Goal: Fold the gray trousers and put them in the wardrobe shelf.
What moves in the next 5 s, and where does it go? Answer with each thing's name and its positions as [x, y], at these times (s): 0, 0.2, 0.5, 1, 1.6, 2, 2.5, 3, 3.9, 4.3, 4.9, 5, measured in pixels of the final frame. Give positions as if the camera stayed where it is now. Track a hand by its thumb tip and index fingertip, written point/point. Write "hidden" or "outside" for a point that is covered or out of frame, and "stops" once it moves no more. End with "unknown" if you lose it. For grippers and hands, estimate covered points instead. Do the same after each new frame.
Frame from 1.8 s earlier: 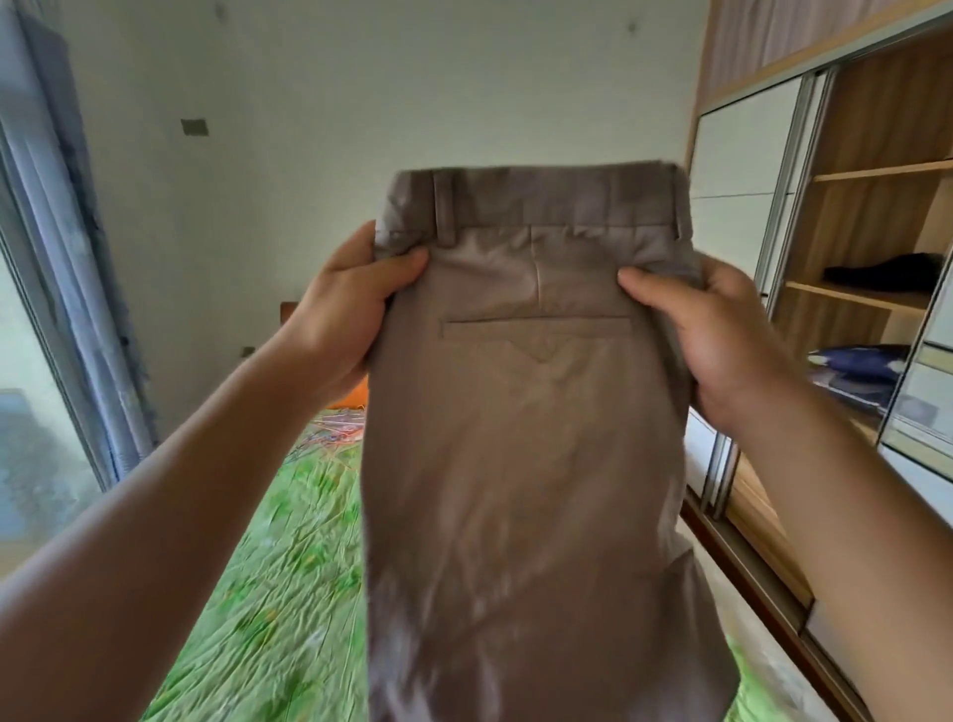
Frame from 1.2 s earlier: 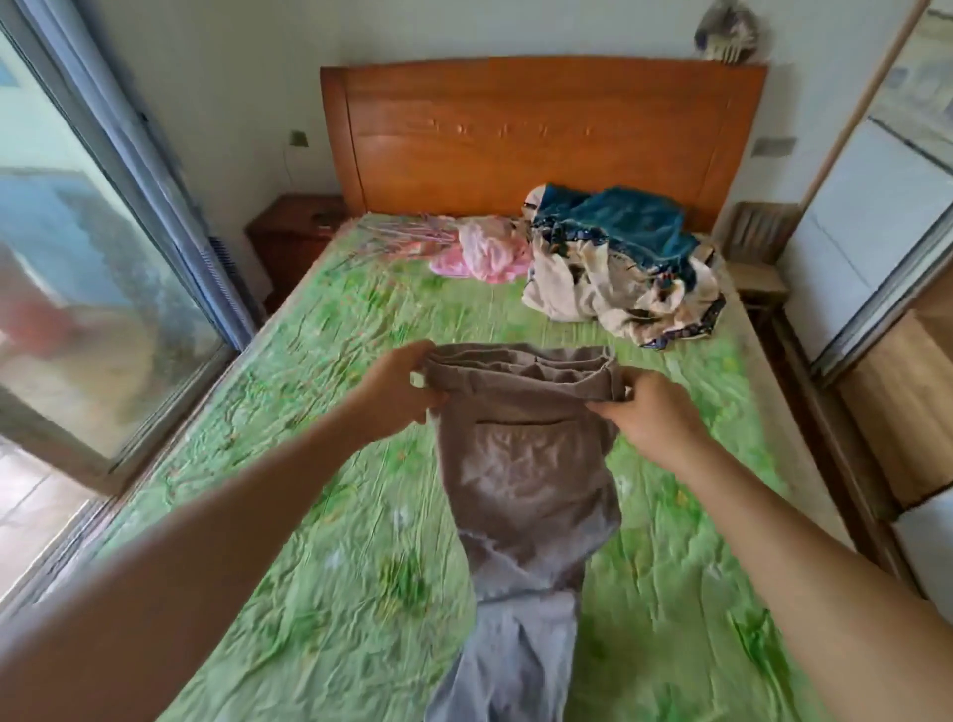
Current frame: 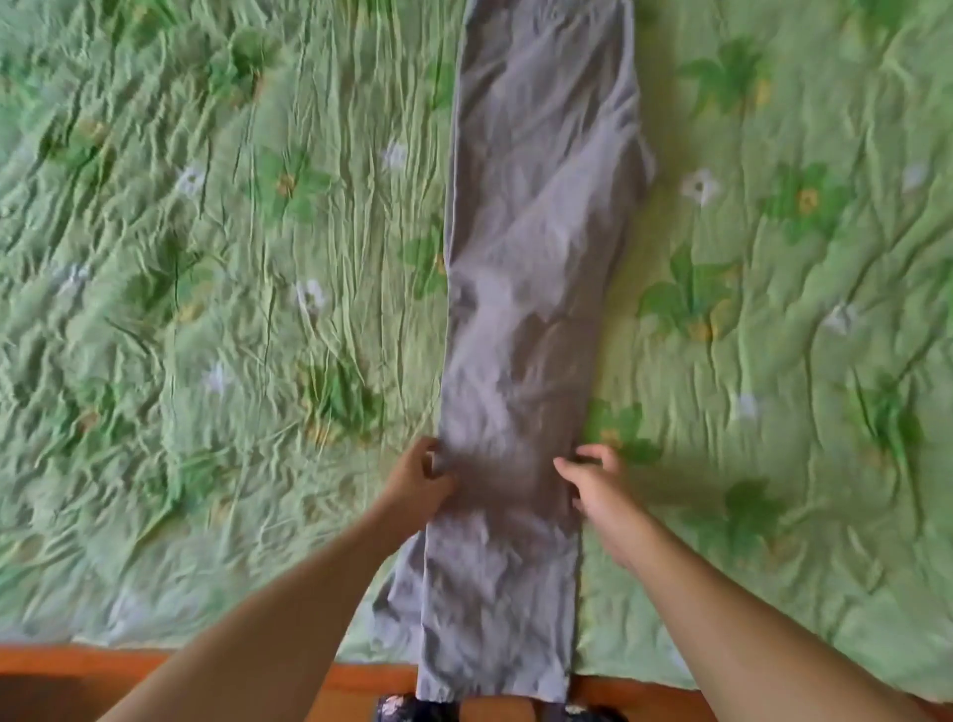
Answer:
gray trousers: [524, 305] [524, 320] [520, 346] [518, 375] [541, 391] [539, 382] [537, 369] [531, 402] [526, 374] [525, 393] [529, 423] [527, 436]
left hand: [451, 482]/[447, 456] [456, 494]/[454, 468] [453, 523]/[465, 490] [453, 563]/[458, 528] [497, 607]/[493, 588] [502, 650]/[498, 594] [489, 598]/[486, 596] [443, 384]/[460, 380] [473, 595]/[471, 589] [476, 663]/[467, 637] [453, 686]/[466, 626] [439, 710]/[456, 651]
right hand: [550, 465]/[567, 457] [535, 483]/[545, 472] [519, 511]/[506, 511] [561, 548]/[536, 535] [560, 644]/[556, 635] [574, 669]/[564, 677] [581, 622]/[555, 595] [684, 326]/[609, 328] [595, 589]/[596, 594] [551, 644]/[557, 666] [585, 665]/[579, 639] [602, 703]/[590, 673]

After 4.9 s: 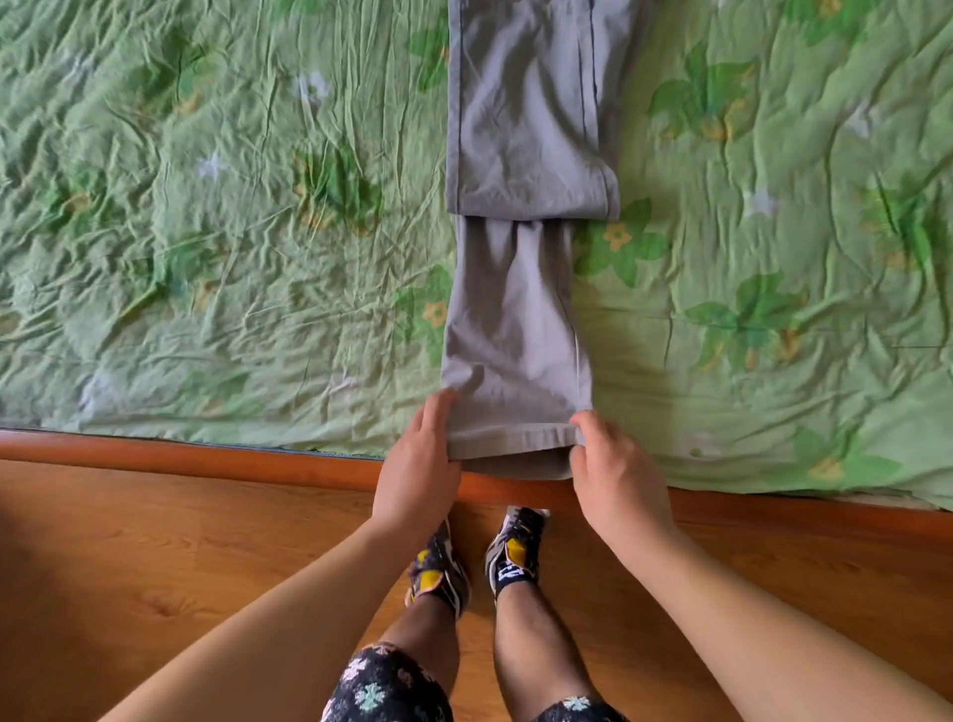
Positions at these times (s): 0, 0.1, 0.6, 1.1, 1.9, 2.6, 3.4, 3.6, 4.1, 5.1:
gray trousers: [532, 149] [529, 148] [543, 187] [541, 185] [551, 140] [548, 161] [544, 233] [543, 228] [537, 219] [542, 177]
left hand: [438, 463]/[454, 394] [420, 479]/[442, 409] [424, 517]/[444, 488] [446, 404]/[433, 392] [482, 256]/[485, 248] [445, 404]/[468, 400] [446, 469]/[442, 474] [437, 485]/[435, 494] [432, 509]/[444, 495] [450, 509]/[442, 492]
right hand: [581, 445]/[576, 421] [598, 476]/[585, 442] [576, 540]/[568, 519] [579, 413]/[600, 415] [592, 272]/[590, 252] [589, 438]/[581, 399] [571, 481]/[573, 483] [566, 479]/[585, 505] [563, 482]/[562, 477] [579, 507]/[577, 488]

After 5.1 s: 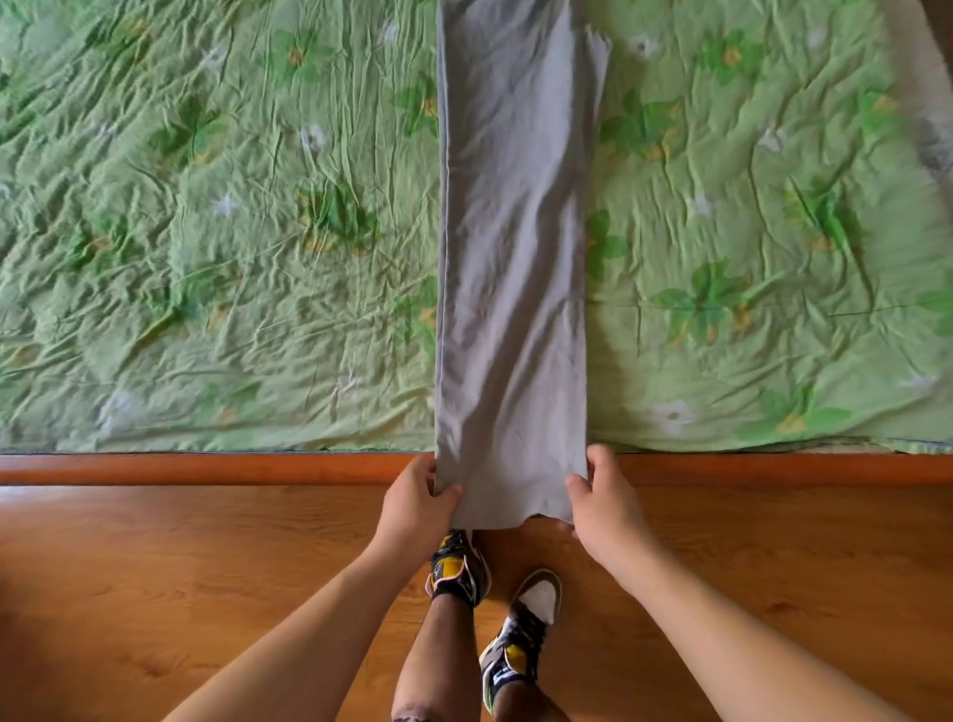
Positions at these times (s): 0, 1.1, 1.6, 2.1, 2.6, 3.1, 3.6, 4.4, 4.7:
gray trousers: [515, 186] [508, 143] [509, 156] [515, 113] [513, 124] [512, 130] [512, 131] [518, 153] [515, 116]
left hand: [457, 488]/[448, 474] [454, 318]/[455, 316] [452, 325]/[457, 325] [455, 150]/[457, 162] [459, 221]/[458, 212] [446, 195]/[445, 205] [460, 283]/[460, 293] [459, 236]/[457, 245] [460, 150]/[453, 170]
right hand: [576, 472]/[572, 457] [551, 313]/[547, 309] [544, 326]/[549, 334] [559, 152]/[557, 158] [554, 235]/[557, 237] [553, 211]/[561, 229] [536, 289]/[548, 297] [548, 232]/[565, 252] [555, 153]/[567, 166]

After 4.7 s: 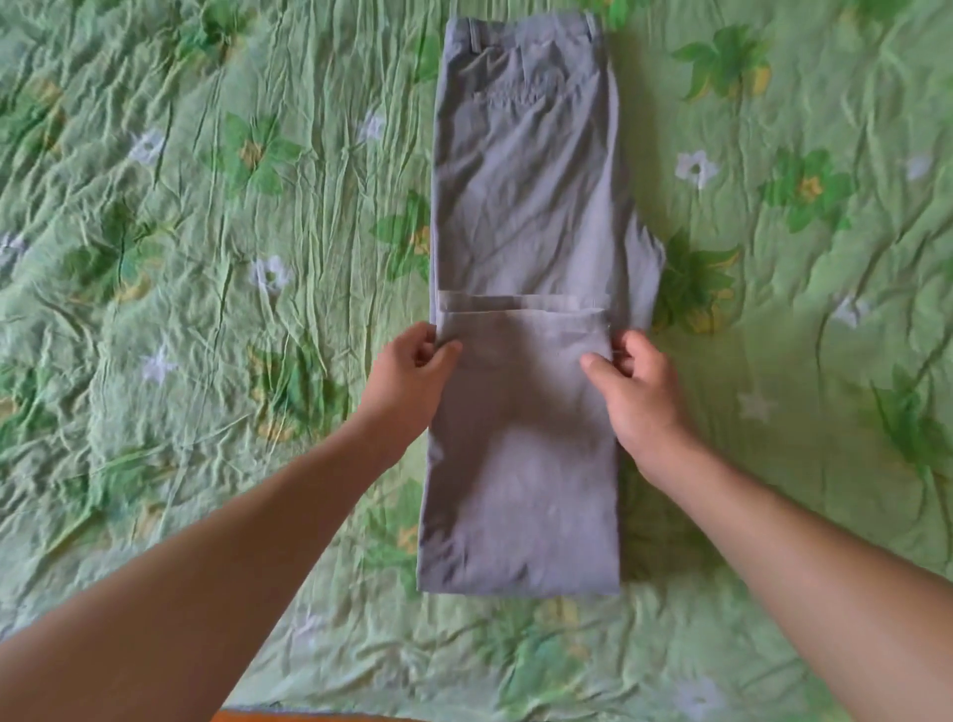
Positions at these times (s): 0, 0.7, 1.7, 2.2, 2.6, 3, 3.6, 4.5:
gray trousers: [529, 305] [527, 282] [527, 373] [522, 348] [525, 341] [524, 344] [528, 343] [527, 324]
left hand: [454, 347]/[443, 366] [452, 452]/[463, 442] [446, 507]/[455, 510] [442, 266]/[444, 264] [442, 331]/[431, 310] [452, 275]/[439, 267] [445, 275]/[442, 273] [431, 197]/[436, 199]
right hand: [577, 360]/[591, 372] [580, 455]/[570, 444] [579, 510]/[580, 509] [569, 281]/[577, 292] [669, 356]/[652, 319] [646, 356]/[642, 318] [650, 321]/[656, 320] [570, 172]/[566, 177]

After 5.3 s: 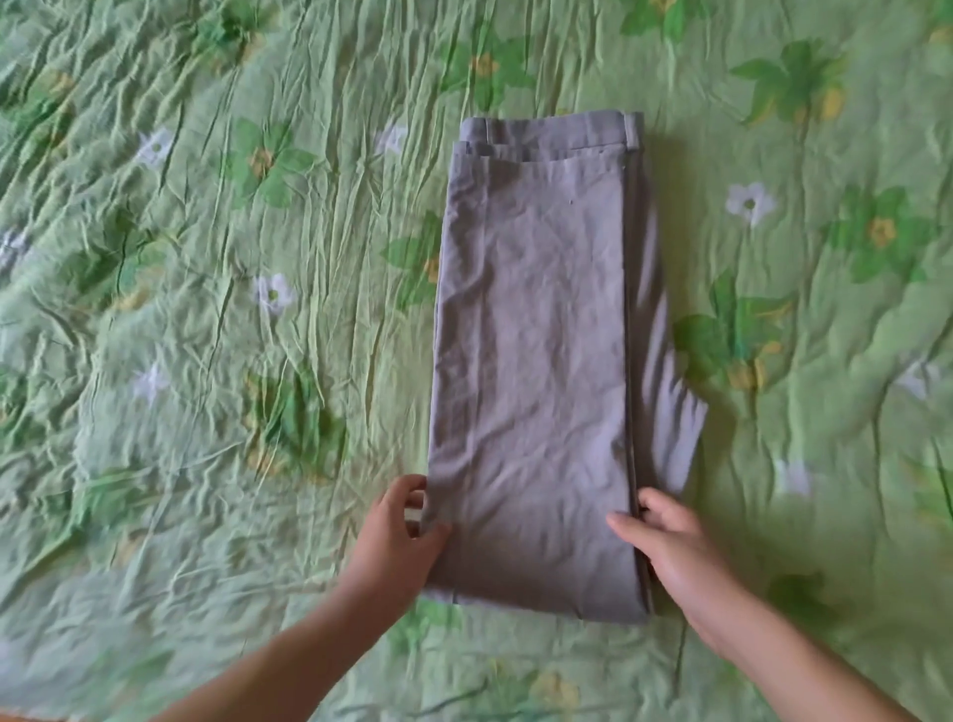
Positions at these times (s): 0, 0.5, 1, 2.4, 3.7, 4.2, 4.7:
gray trousers: [543, 365] [549, 374] [546, 449] [544, 359] [545, 384] stops
left hand: [446, 521]/[438, 492] [455, 563]/[448, 510] [428, 664]/[429, 576] [445, 436]/[455, 452] [511, 352]/[507, 291] [489, 439]/[476, 376] [503, 288]/[490, 219]
right hand: [602, 526]/[616, 525] [617, 567]/[656, 595] [637, 691]/[623, 620] [614, 468]/[607, 473] [553, 330]/[574, 269] [559, 443]/[581, 375] [559, 304]/[584, 235]

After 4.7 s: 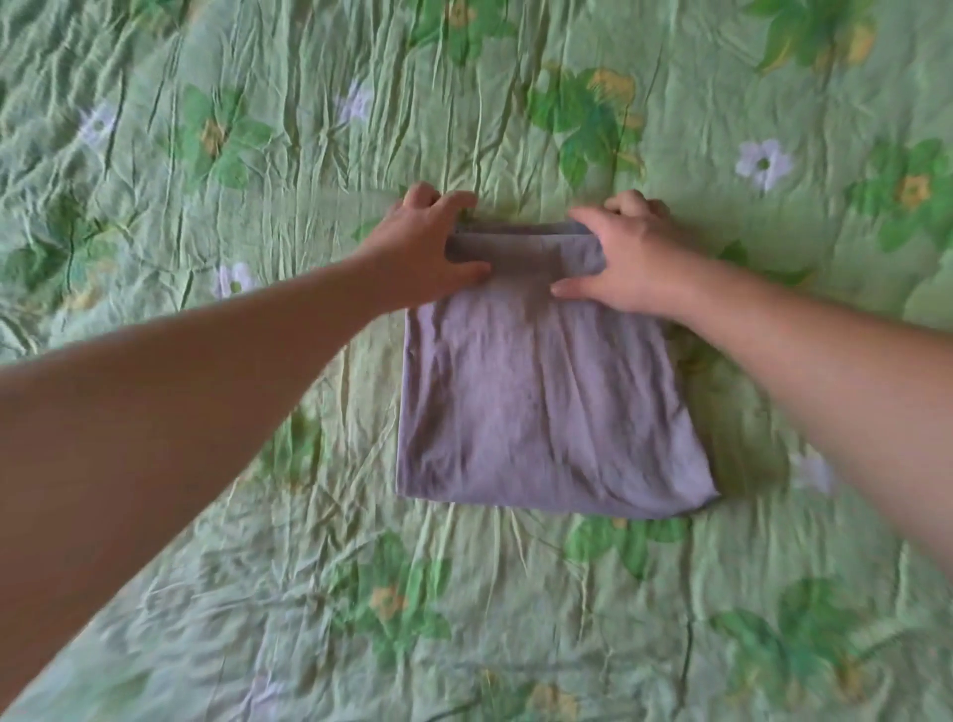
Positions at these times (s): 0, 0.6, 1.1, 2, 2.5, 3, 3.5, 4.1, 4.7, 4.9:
gray trousers: [539, 372] [578, 248] [558, 428] [548, 405] [555, 431] outside hidden hidden hidden hidden
left hand: [486, 271]/[470, 194] [454, 188]/[471, 127] [467, 496]/[478, 442] [507, 367]/[507, 301] [465, 450]/[477, 382] unknown
right hand: [549, 287]/[576, 208] [704, 180]/[736, 148] [583, 530]/[595, 508] [571, 353]/[602, 290] [621, 480]/[618, 412] unknown

